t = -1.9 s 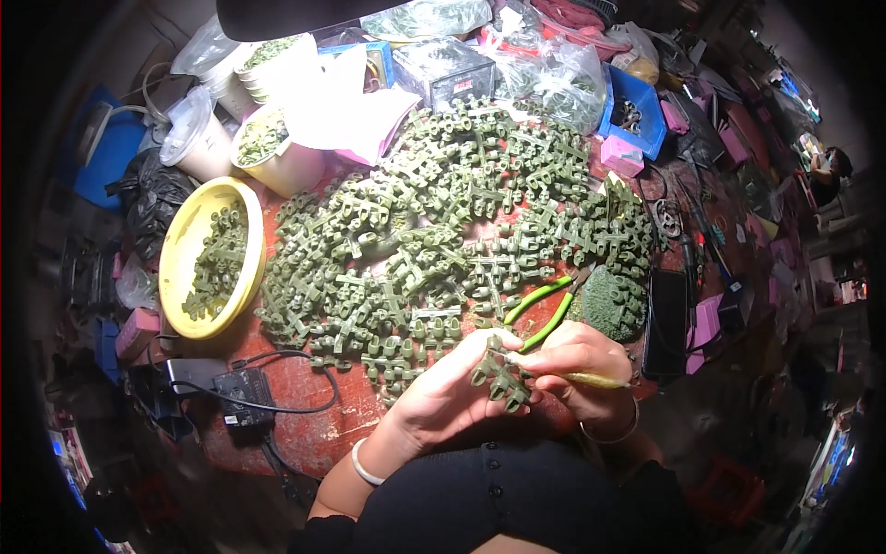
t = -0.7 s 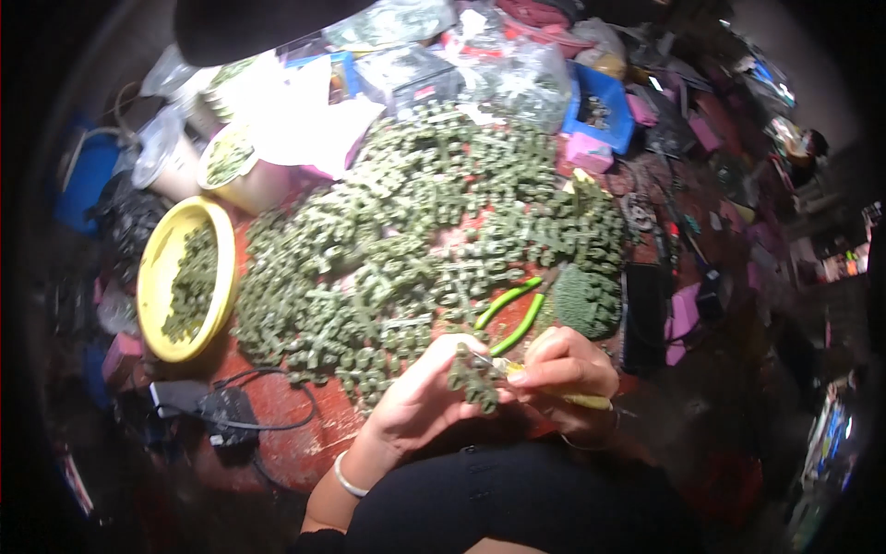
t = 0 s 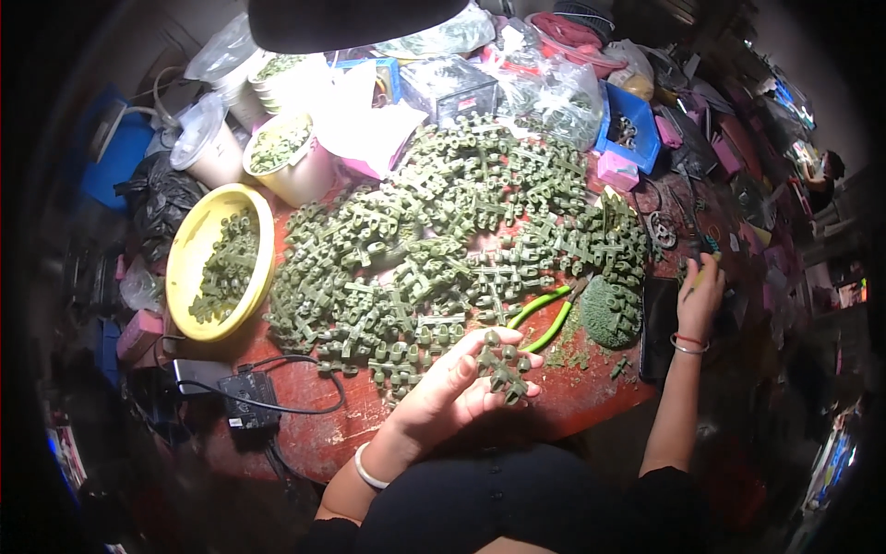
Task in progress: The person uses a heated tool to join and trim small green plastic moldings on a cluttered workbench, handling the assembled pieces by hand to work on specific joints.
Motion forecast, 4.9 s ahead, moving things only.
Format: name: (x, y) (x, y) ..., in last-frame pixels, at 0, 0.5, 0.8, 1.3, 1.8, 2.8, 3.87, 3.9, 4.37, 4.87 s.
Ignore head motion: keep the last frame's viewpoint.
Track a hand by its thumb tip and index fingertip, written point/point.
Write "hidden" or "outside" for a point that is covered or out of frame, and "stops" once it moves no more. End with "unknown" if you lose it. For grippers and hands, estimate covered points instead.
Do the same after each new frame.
yellow-handled trimming knife: (694, 283) (627, 338) (639, 336) (631, 347) (628, 346) (630, 346) (631, 347) (631, 346) (630, 348) (642, 351)
black soldering iron: (688, 256) (586, 349) (584, 343) (575, 356) (573, 356) (574, 356) (575, 357) (575, 357) (574, 358) (585, 358)
right hand: (693, 260)/(703, 254) (584, 368)/(598, 334) (592, 352)/(609, 332) (598, 366)/(605, 349) (596, 367)/(602, 350) (597, 367)/(604, 350) (596, 368)/(604, 351) (596, 368)/(605, 351) (598, 370)/(604, 354) (595, 366)/(616, 353)

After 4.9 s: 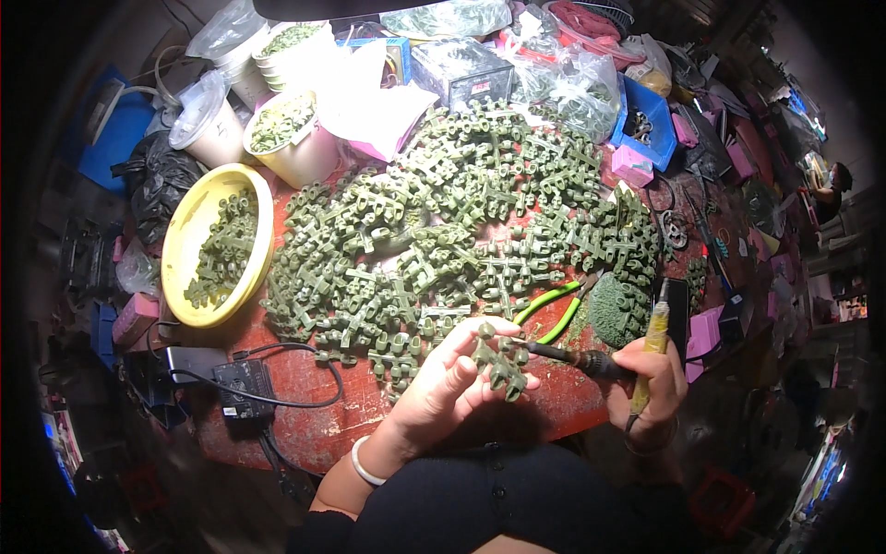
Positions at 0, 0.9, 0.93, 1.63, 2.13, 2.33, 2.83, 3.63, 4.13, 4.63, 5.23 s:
green plastic molding sprue: (500, 363) (496, 349) (495, 349) (510, 363) (494, 347) (487, 351) (483, 354) (486, 352) (486, 349) (486, 350) (494, 354)
yellow-handled trimming knife: (651, 356) (663, 338) (661, 338) (588, 349) (628, 339) (632, 353) (622, 364) (635, 366) (666, 357) (667, 357) (681, 364)
black soldering iron: (597, 363) (656, 361) (664, 360) (622, 358) (646, 352) (602, 354) (587, 368) (601, 369) (643, 341) (645, 341) (655, 342)
left hand: (467, 360)/(511, 328) (462, 361)/(507, 313) (461, 358)/(505, 311) (515, 401)/(518, 321) (476, 357)/(508, 313) (439, 350)/(502, 323) (433, 351)/(495, 325) (435, 354)/(500, 324) (450, 359)/(488, 314) (449, 361)/(491, 316) (463, 359)/(502, 320)
right hand: (602, 368)/(625, 356) (611, 372)/(630, 322) (615, 371)/(627, 314) (566, 354)/(557, 341) (595, 340)/(590, 324) (588, 382)/(609, 334) (578, 387)/(600, 352) (589, 386)/(612, 353) (643, 358)/(659, 339) (646, 357)/(659, 341) (650, 356)/(668, 336)

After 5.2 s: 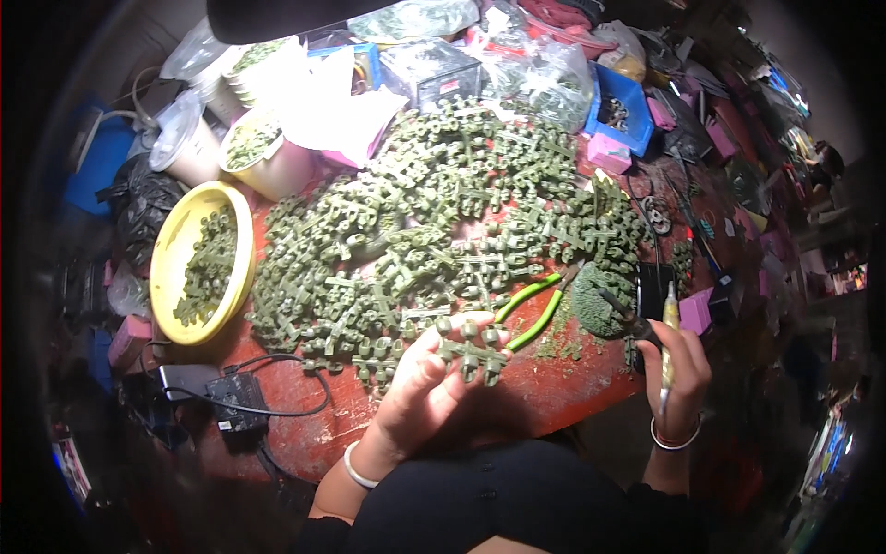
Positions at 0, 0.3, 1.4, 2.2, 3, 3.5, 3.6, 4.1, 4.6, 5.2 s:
yellow-handled trimming knife: (669, 349) (636, 364) (621, 365) (622, 366) (619, 364) (621, 365) (621, 365) (651, 353) (661, 348) (680, 352)
black soldering iron: (641, 328) (598, 366) (583, 368) (584, 369) (580, 367) (583, 366) (582, 366) (617, 340) (633, 330) (648, 330)
left hand: (438, 359)/(480, 317) (443, 361)/(489, 320) (437, 359)/(491, 325) (435, 361)/(487, 325) (440, 357)/(488, 324) (436, 359)/(486, 324) (435, 359)/(484, 324) (422, 348)/(482, 327) (449, 370)/(490, 331) (427, 347)/(492, 329)
right hand: (636, 343)/(654, 322) (594, 381)/(611, 346) (579, 384)/(596, 350) (580, 385)/(598, 351) (577, 384)/(593, 350) (579, 384)/(596, 349) (579, 383)/(596, 348) (619, 357)/(634, 331) (639, 348)/(653, 331) (648, 345)/(664, 327)

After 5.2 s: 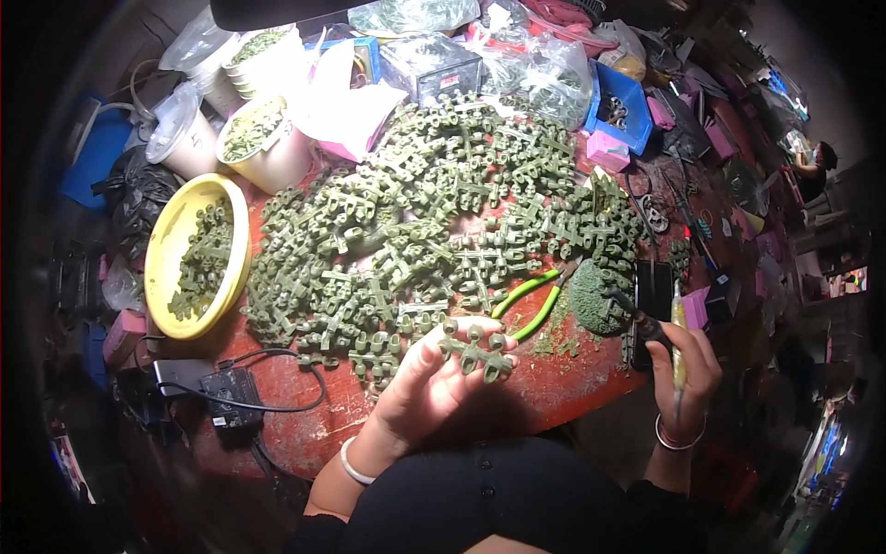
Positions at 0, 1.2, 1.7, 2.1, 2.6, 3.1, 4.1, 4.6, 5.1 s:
yellow-handled trimming knife: (678, 350) (628, 359) (627, 359) (627, 359) (626, 358) (624, 358) (661, 345) (655, 339) (635, 361)
black soldering iron: (647, 328) (584, 362) (584, 362) (584, 362) (582, 360) (580, 361) (627, 328) (631, 324) (592, 363)
right hand: (647, 342)/(662, 325) (584, 379)/(604, 345) (587, 384)/(606, 347) (586, 382)/(605, 346) (583, 379)/(602, 343) (582, 379)/(601, 343) (626, 349)/(644, 323) (630, 345)/(644, 325) (594, 381)/(609, 346)

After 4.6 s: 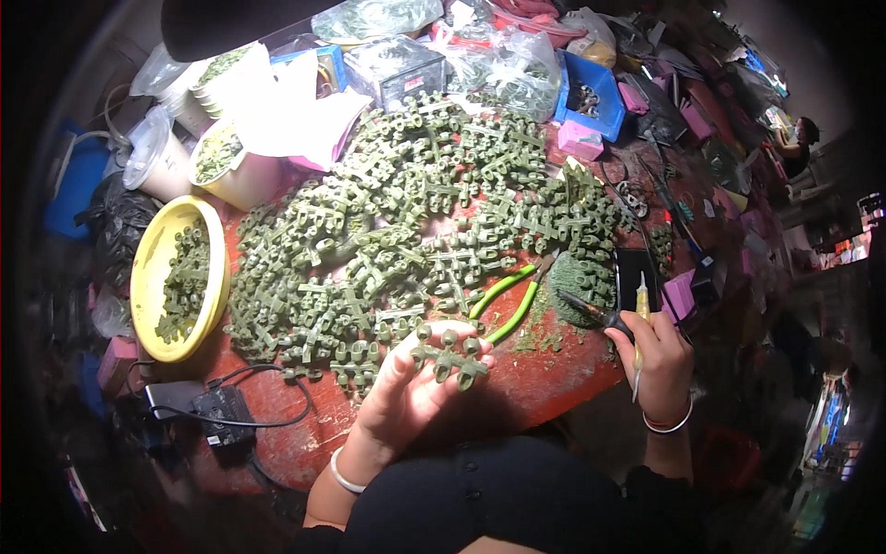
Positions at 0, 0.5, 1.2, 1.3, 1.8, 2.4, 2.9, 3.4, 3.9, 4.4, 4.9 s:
green plastic molding sprue: (450, 357) (456, 355) (457, 357) (457, 357) (456, 357) (461, 354) (454, 343) (452, 339) (452, 343) (457, 352) (465, 352)
yellow-handled trimming knife: (641, 330) (620, 354) (616, 353) (616, 352) (626, 352) (689, 249) (665, 257) (528, 383) (519, 393) (518, 401) (517, 394)
black soldering iron: (611, 319) (571, 361) (567, 361) (567, 360) (576, 360) (686, 227) (655, 234) stops
left hand: (401, 353)/(463, 332) (404, 351)/(457, 319) (408, 354)/(466, 325) (408, 354)/(466, 325) (404, 354)/(466, 325) (422, 360)/(466, 315) (416, 346)/(465, 306) (426, 344)/(460, 298) (420, 331)/(457, 307) (432, 335)/(461, 313) (446, 333)/(472, 313)
right hand: (616, 337)/(629, 316) (579, 377)/(592, 341) (572, 378)/(588, 341) (573, 379)/(590, 341) (578, 376)/(596, 338) (678, 236)/(684, 230) (649, 248)/(646, 231) (499, 398)/(505, 350) (489, 392)/(493, 355) (511, 397)/(490, 383) (529, 407)/(501, 390)

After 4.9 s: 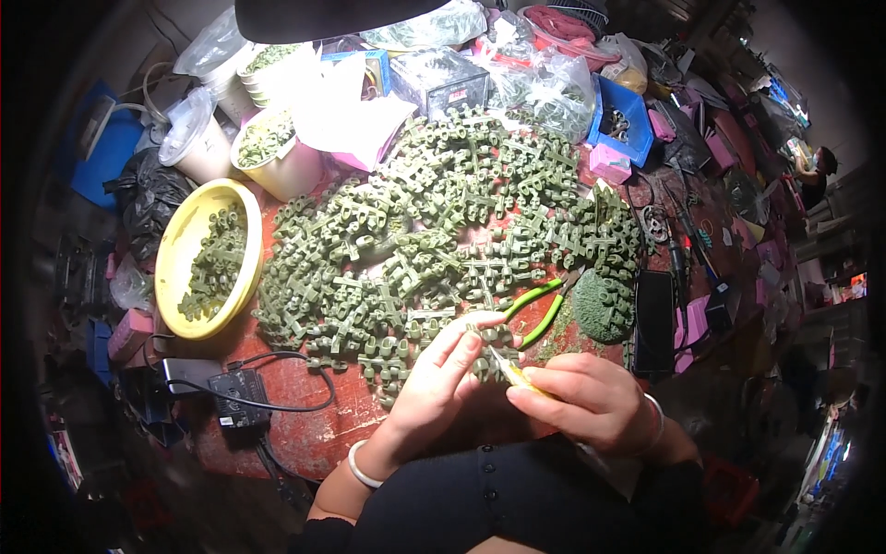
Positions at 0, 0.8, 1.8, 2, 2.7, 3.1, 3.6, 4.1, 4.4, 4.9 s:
yellow-handled trimming knife: (540, 395) (574, 339) (564, 374) (545, 387) (560, 378) (559, 386) (598, 366) (571, 387) (563, 389) (569, 393)
left hand: (475, 335)/(500, 318) (471, 333)/(507, 330) (458, 330)/(497, 332) (471, 337)/(500, 331) (463, 329)/(501, 333) (451, 323)/(501, 332) (438, 319)/(493, 323) (445, 325)/(491, 322) (445, 322)/(493, 321) (435, 318)/(495, 324)
right hand: (549, 408)/(526, 390) (549, 353)/(549, 333) (543, 373)/(538, 349) (533, 394)/(518, 372) (535, 380)/(535, 358) (533, 389)/(533, 362) (586, 368)/(589, 348) (544, 393)/(552, 369) (537, 395)/(544, 372) (539, 400)/(546, 375)

